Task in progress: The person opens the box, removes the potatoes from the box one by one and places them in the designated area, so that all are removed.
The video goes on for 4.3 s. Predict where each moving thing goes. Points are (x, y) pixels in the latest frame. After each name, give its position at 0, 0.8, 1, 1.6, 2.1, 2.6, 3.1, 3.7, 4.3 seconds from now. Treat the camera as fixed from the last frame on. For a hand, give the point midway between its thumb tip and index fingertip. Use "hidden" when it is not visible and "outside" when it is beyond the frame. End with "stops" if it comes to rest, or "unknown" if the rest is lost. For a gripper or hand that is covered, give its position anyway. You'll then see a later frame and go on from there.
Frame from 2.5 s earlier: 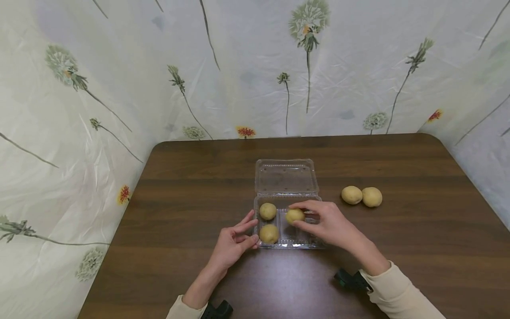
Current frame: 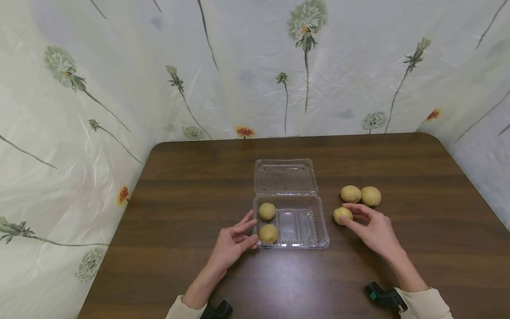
small yellow potato: (343, 215) (352, 212) (352, 211) (353, 210) (357, 210) stops
right hand: (347, 210) (359, 205) (359, 204) (363, 203) (370, 204) (356, 218) (340, 222) (329, 222) (312, 224)

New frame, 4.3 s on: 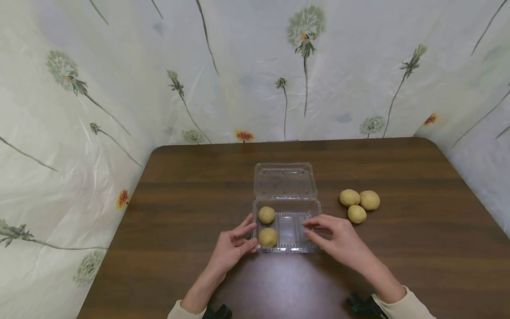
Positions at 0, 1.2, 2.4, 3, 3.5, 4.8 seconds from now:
large yellow potato: (268, 237) (268, 237) (267, 237) (268, 236) (273, 233) (287, 233)
right hand: (311, 227) (283, 226) (275, 232) (276, 232) (280, 228) (295, 229)

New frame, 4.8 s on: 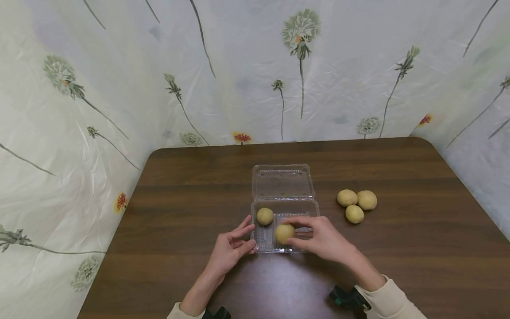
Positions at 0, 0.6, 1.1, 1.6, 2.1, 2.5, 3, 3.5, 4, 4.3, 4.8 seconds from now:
large yellow potato: (285, 234) (292, 233) (301, 232) (308, 234) (315, 234) (319, 234) (324, 233) (332, 234) (336, 237) (340, 237) (344, 237)
right hand: (293, 230) (300, 229) (309, 228) (316, 230) (323, 231) (327, 230) (333, 230) (341, 230) (346, 232) (349, 233) (352, 234)

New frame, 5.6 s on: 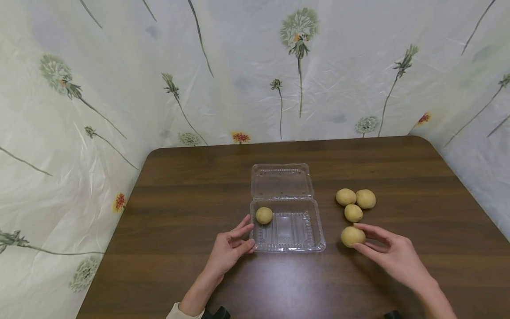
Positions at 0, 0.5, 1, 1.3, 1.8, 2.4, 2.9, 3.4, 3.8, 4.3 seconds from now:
large yellow potato: (353, 237) (358, 236) (365, 235) (370, 233) (373, 231) (376, 224) (374, 218) (374, 218) (372, 216) (369, 216)
right hand: (361, 233) (366, 232) (373, 230) (378, 229) (381, 225) (384, 219) (382, 214) (382, 212) stops

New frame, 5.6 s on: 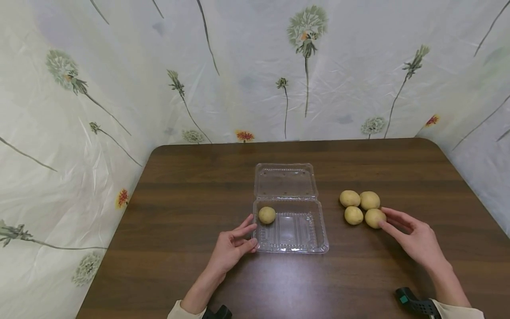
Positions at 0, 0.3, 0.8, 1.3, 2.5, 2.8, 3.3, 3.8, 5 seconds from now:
right hand: (387, 213) (395, 214) (392, 228) (370, 230) (322, 225) (309, 225) (293, 221) (284, 215) (280, 212)

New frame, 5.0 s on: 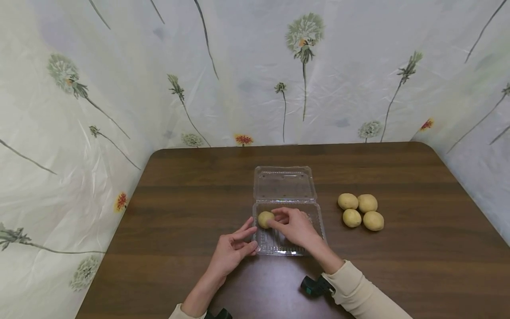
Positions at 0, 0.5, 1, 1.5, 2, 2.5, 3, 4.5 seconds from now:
round darker yellow potato: (266, 220) (267, 223) (271, 223) (275, 220) (285, 220) (293, 221) (302, 220) (323, 221)
right hand: (279, 214) (275, 218) (277, 219) (284, 215) (293, 216) (300, 217) (309, 217) (330, 218)

